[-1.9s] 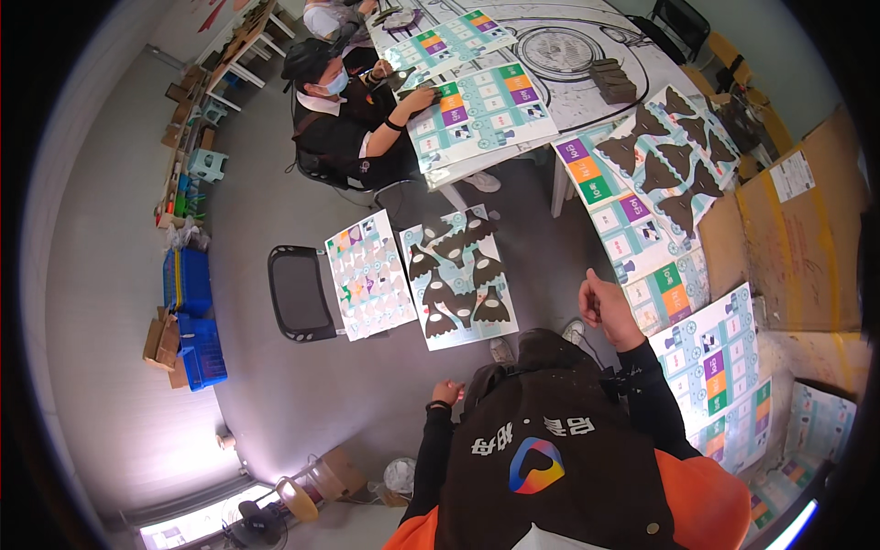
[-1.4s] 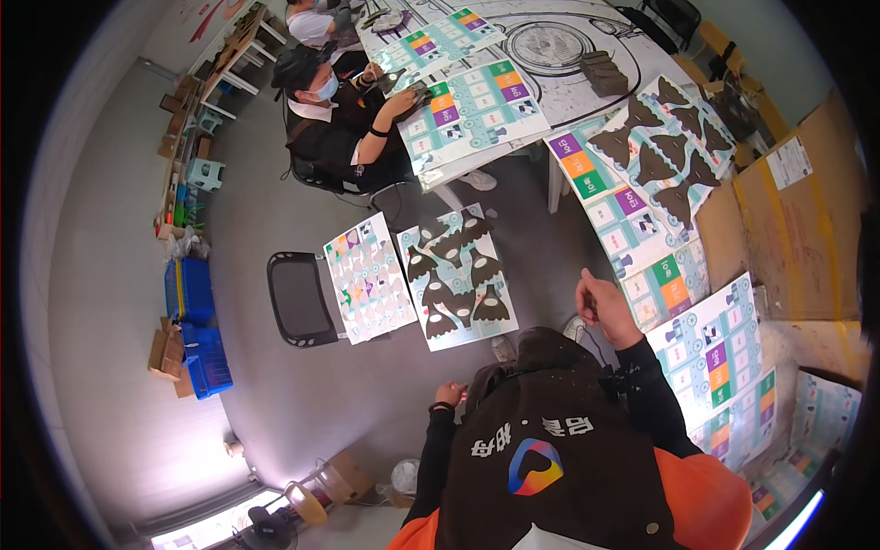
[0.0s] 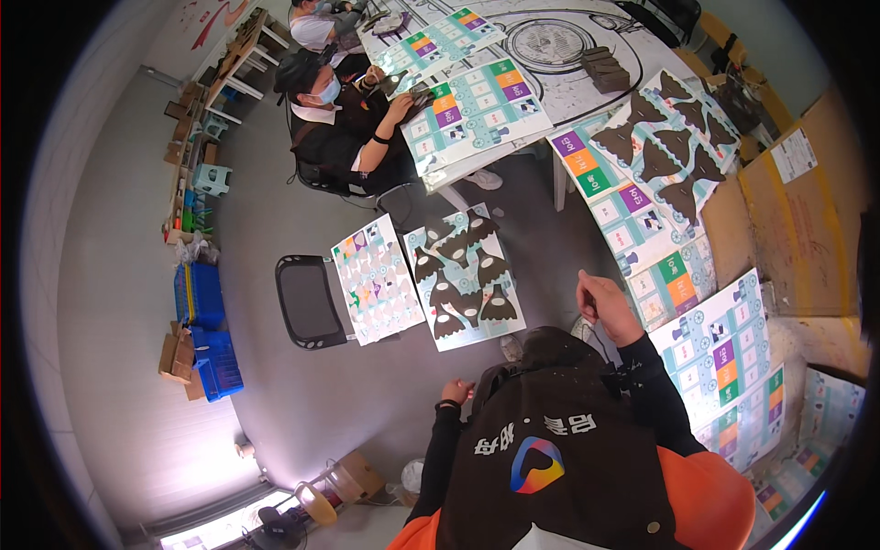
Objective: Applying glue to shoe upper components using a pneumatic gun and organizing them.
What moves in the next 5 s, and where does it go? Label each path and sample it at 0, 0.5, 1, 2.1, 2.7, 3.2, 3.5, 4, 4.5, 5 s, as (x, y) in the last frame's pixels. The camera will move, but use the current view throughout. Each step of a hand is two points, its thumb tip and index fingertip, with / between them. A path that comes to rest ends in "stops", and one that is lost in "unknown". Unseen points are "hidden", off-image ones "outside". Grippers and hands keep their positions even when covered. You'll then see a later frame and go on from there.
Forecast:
left hand: (474, 381)/(468, 389) (472, 381)/(467, 389) (474, 381)/(469, 389) (471, 386)/(468, 392) (474, 399)/(468, 401) (471, 389)/(471, 397) (467, 388)/(468, 394) (446, 387)/(445, 389) (435, 384)/(434, 390) (436, 389)/(436, 393)

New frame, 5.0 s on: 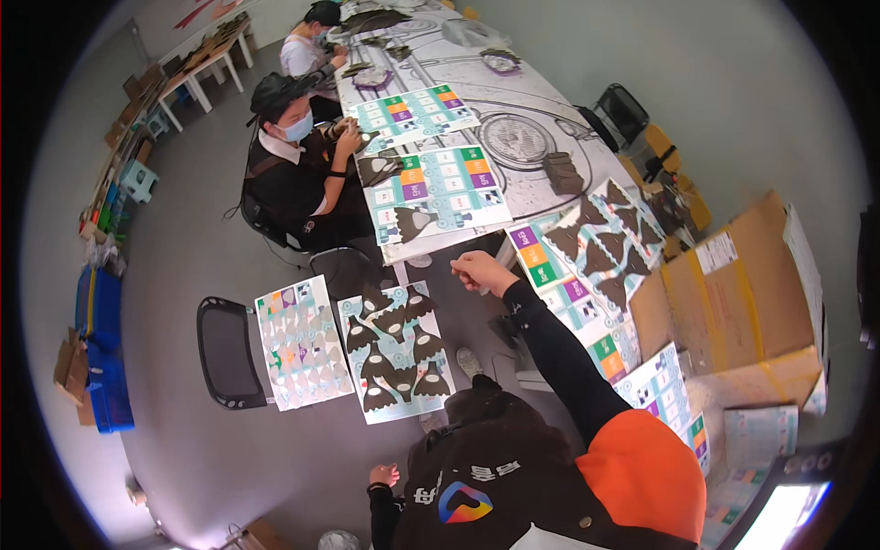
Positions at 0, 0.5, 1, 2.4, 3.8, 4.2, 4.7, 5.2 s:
brown shoe upper piece with white patch: (414, 221) (414, 221) (419, 212) (629, 453) (651, 477) stops
pneumatic glue spray gun: hidden hidden hidden (708, 534) (685, 517) (691, 501) (686, 500) (683, 502)
left hand: (395, 465)/(396, 469) (437, 423)/(435, 436) (448, 457)/(448, 466) (663, 463)/(660, 462) (678, 481)/(674, 480) stops
right hand: (453, 260)/(457, 274) (447, 199)/(450, 201) (441, 195)/(441, 191) (672, 473)/(673, 473) (680, 520)/(684, 519) (687, 507)/(685, 506) stops

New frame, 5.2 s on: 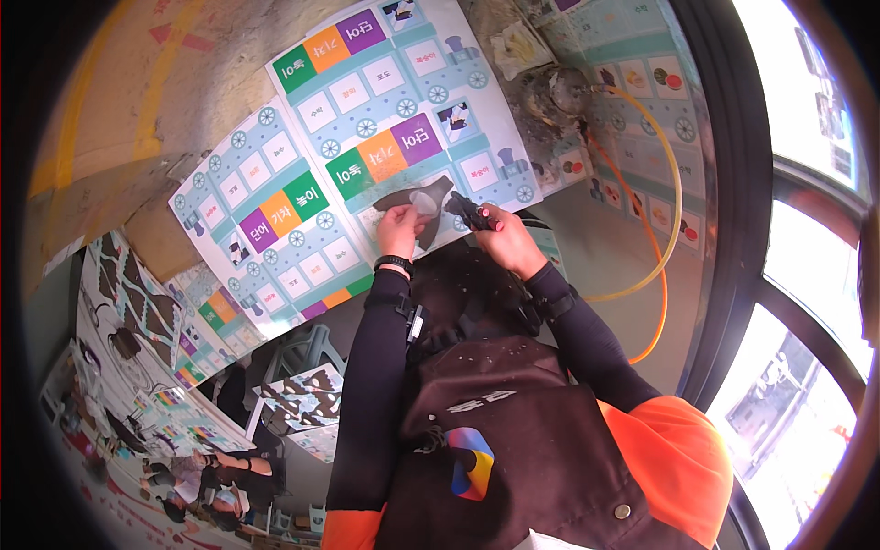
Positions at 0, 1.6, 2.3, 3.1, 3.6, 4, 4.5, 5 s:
brown shoe upper piece with white patch: (421, 205) (431, 195) (447, 203) (408, 273) (326, 479) (359, 527) (411, 519) (396, 524)
pneumatic glue spray gun: (469, 213) (560, 174) (572, 166) (586, 185) (586, 185) hidden hidden hidden
left hand: (412, 205)/(413, 206) (443, 187)/(431, 197) (435, 201)/(417, 187) (411, 284)/(408, 274) (338, 488)/(340, 480) (359, 532)/(356, 526) (412, 524)/(409, 519) (394, 527)/(392, 523)
right hand: (482, 235)/(482, 227) (563, 193)/(564, 185) (580, 177)/(595, 155) (425, 279)/(430, 270) (342, 488)/(343, 477) outside outside outside

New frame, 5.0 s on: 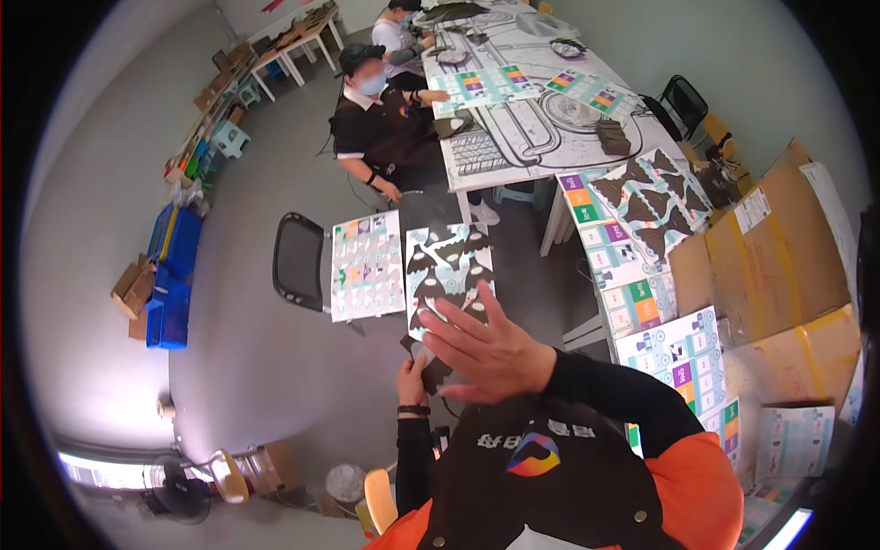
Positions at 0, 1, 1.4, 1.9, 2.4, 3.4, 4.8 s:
brown shoe upper piece with white patch: (426, 360) (539, 253) (544, 195) (497, 124) (474, 85) hidden hidden
stack of brown shoe upper pieces: (452, 125) (452, 125) (452, 125) (452, 125) (452, 125) (450, 128) (674, 334)
left hand: (422, 355)/(425, 351) (532, 248)/(531, 255) (536, 189)/(538, 194) (495, 122)/(492, 121) (476, 93)/(474, 84) (481, 105)/(468, 94) (704, 325)/(716, 316)
right hand: (452, 386)/(433, 326) (618, 289)/(618, 295) (648, 254)/(647, 258) (633, 174)/(634, 179) (607, 139)/(609, 144) (613, 180)/(615, 184) (707, 330)/(718, 323)

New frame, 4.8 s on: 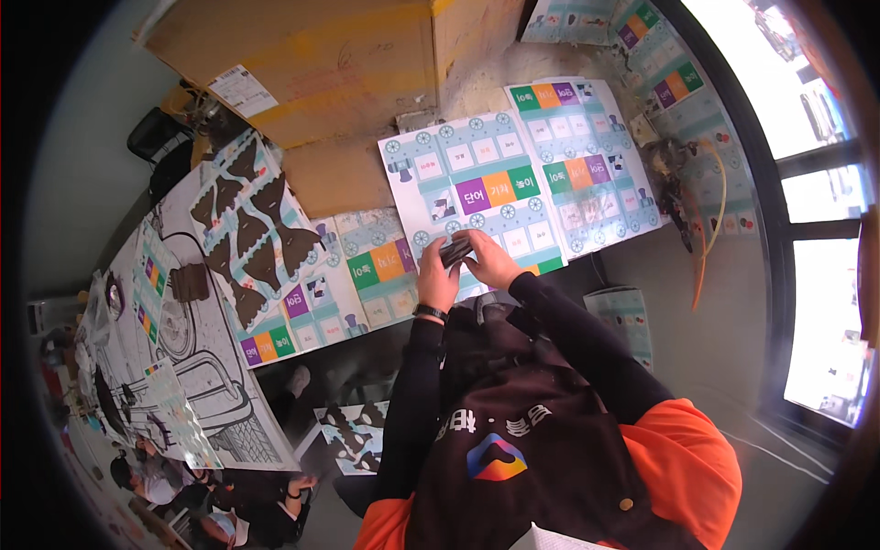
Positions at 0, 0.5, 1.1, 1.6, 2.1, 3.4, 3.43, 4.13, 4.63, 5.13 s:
stack of brown shoe upper pieces: (455, 252) (453, 251) (466, 260) (465, 263) (468, 260) (560, 302) (561, 301) (551, 254) (550, 269) (529, 286)
left hand: (458, 264)/(444, 242) (451, 243)/(432, 224) (477, 239)/(463, 230) (482, 240)/(470, 234) (488, 255)/(475, 242) (640, 325)/(662, 310) (641, 324)/(664, 310) (624, 315)/(601, 300) (594, 351)/(575, 340) (562, 383)/(553, 362)
right hand: (468, 261)/(457, 238) (446, 248)/(436, 215) (480, 248)/(463, 220) (486, 247)/(474, 225) (494, 255)/(486, 238) (656, 278)/(631, 327) (664, 284)/(633, 325) (653, 302)/(635, 268) (642, 338)/(624, 317) (606, 354)/(585, 330)

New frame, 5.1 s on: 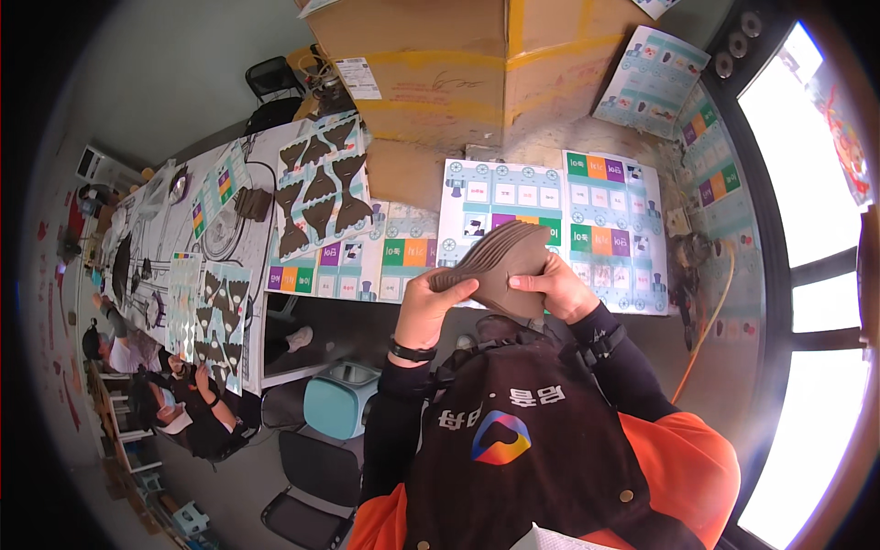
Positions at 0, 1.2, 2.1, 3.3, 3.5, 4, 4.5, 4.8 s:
pneumatic glue spray gun: (683, 290) (683, 290) (683, 290) (691, 267) (688, 275) (696, 258) stops
stack of brown shoe upper pieces: (500, 268) (616, 252) (625, 223) (629, 232) (628, 235) (627, 237) (619, 230) (626, 226)
left hand: (471, 288)/(473, 278) (612, 242)/(610, 236) (618, 232)/(616, 221) (624, 247)/(628, 233) (625, 249)/(627, 237) (614, 230)/(614, 215) (613, 233)/(612, 218) (618, 228)/(615, 213)
right hand: (512, 283)/(503, 262) (638, 256)/(640, 245) (628, 234)/(631, 223) (684, 261)/(690, 250) (688, 280)/(699, 265) (660, 246)/(661, 237) (625, 232)/(624, 219) (635, 232)/(634, 217)

